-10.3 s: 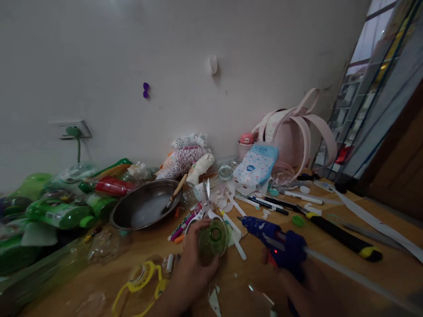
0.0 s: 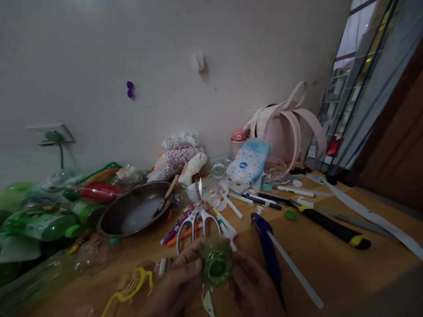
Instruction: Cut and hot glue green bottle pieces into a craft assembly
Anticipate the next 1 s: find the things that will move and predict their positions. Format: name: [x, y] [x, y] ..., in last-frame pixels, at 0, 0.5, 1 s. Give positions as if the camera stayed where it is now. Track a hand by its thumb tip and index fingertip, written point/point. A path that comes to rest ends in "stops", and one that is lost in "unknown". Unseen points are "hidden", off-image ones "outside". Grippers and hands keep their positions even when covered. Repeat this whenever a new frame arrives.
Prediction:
left hand: [203, 262]/[214, 241] [202, 260]/[212, 251] [201, 252]/[212, 243]
right hand: [231, 264]/[222, 259] [228, 268]/[221, 278] [229, 262]/[220, 265]

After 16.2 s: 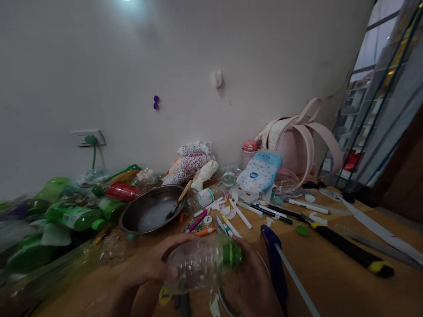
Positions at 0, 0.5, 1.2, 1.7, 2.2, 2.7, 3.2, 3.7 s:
green bottle-top piece: [229, 254] [229, 246] [220, 256] [218, 247] [223, 249] [223, 249] [226, 246] [226, 247]
clear plastic bottle with red cap: [193, 265] [196, 229] [196, 230] [198, 227] stops
left hand: [176, 272]/[196, 239] [183, 248]/[196, 213] [196, 248]/[211, 223] [201, 234]/[210, 231] [204, 233]/[213, 231] stops

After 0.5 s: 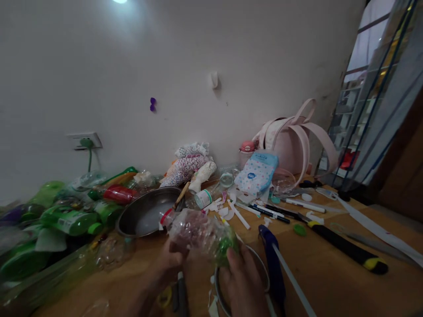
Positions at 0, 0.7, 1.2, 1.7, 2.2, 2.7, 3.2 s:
green bottle-top piece: [227, 247] [218, 257] [215, 249] [221, 250] [221, 251] [224, 247] [224, 248]
left hand: [180, 250]/[194, 215] [194, 250]/[208, 225] [198, 236]/[208, 232] [202, 235]/[211, 232] stops

